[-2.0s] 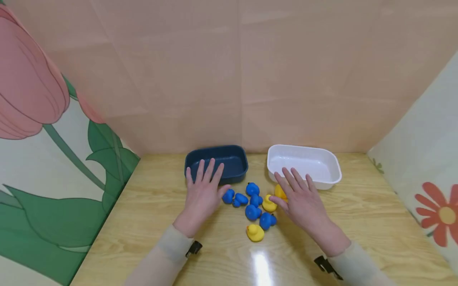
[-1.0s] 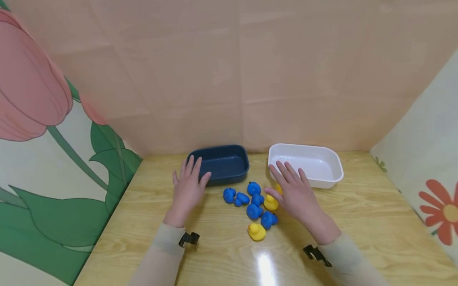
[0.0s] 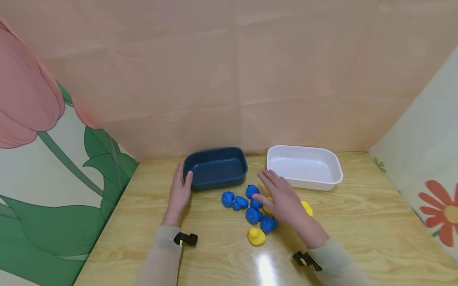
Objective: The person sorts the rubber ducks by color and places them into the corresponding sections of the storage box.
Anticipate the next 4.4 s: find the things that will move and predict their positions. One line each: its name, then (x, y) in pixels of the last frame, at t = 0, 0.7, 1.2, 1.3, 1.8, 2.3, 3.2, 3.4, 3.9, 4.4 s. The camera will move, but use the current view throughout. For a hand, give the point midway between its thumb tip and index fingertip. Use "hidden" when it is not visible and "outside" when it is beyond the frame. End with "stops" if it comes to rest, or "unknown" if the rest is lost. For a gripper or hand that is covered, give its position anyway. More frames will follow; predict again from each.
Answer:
dark blue plastic tray: (215, 168) (217, 168) (222, 167) (222, 166) (222, 167) (224, 166) stops
right hand: (265, 185) (258, 188) (251, 192) (249, 192) (241, 197) (240, 197) (236, 199) stops

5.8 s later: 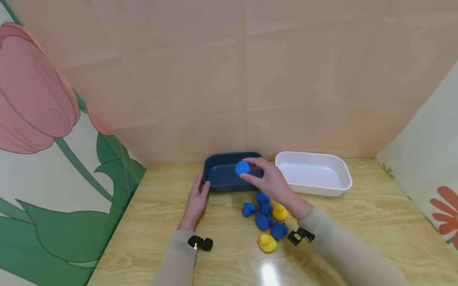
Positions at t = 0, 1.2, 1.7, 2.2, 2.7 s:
blue rubber duck: (243, 168) (233, 164) (229, 166) (218, 181) (218, 181)
right hand: (250, 169) (240, 163) (236, 165) (237, 162) (245, 163)

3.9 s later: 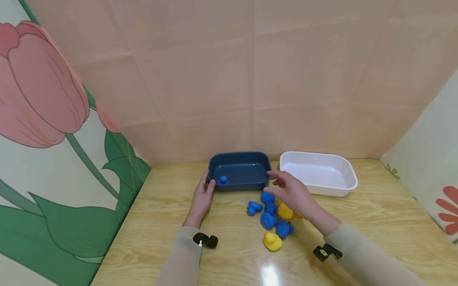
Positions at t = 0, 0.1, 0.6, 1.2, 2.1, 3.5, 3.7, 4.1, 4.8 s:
blue rubber duck: (267, 197) (267, 197) (267, 197) (267, 197) (267, 196) (269, 189) (268, 186) (265, 179) (258, 169)
right hand: (275, 181) (276, 183) (279, 190) (277, 191) (275, 193) (278, 188) (277, 185) (275, 178) (267, 167)

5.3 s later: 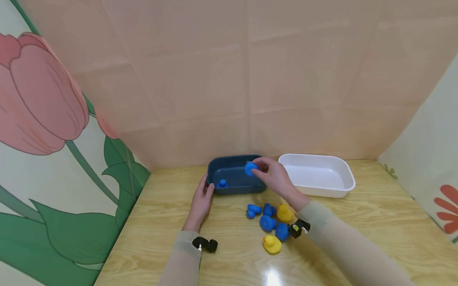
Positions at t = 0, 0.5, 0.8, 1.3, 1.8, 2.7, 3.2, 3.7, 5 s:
right hand: (260, 167) (256, 170) (256, 170) (259, 171) (261, 177) (260, 198) (259, 204) (258, 205) (259, 208)

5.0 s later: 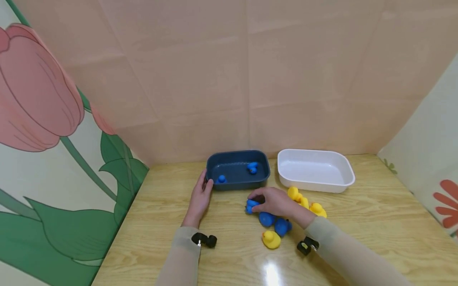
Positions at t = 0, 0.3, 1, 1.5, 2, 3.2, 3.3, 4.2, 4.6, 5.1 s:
blue rubber duck: (252, 206) (252, 204) (251, 193) (254, 179) (252, 171) (232, 165) stops
right hand: (258, 205) (258, 203) (258, 192) (261, 178) (260, 171) (259, 167) (260, 167) (265, 174) (270, 180) (282, 193)

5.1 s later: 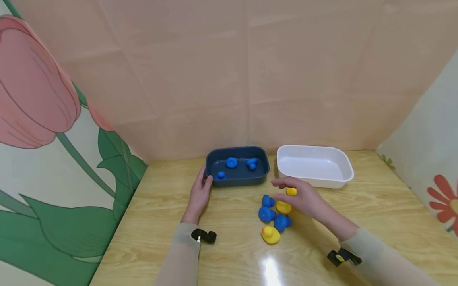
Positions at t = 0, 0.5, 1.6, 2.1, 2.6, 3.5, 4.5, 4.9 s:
blue rubber duck: (282, 222) (282, 222) (282, 222) (283, 223) (284, 224) (284, 199) (272, 175) (267, 169)
right hand: (281, 189) (287, 203) (287, 219) (288, 221) (288, 223) (290, 198) (278, 174) (273, 168)

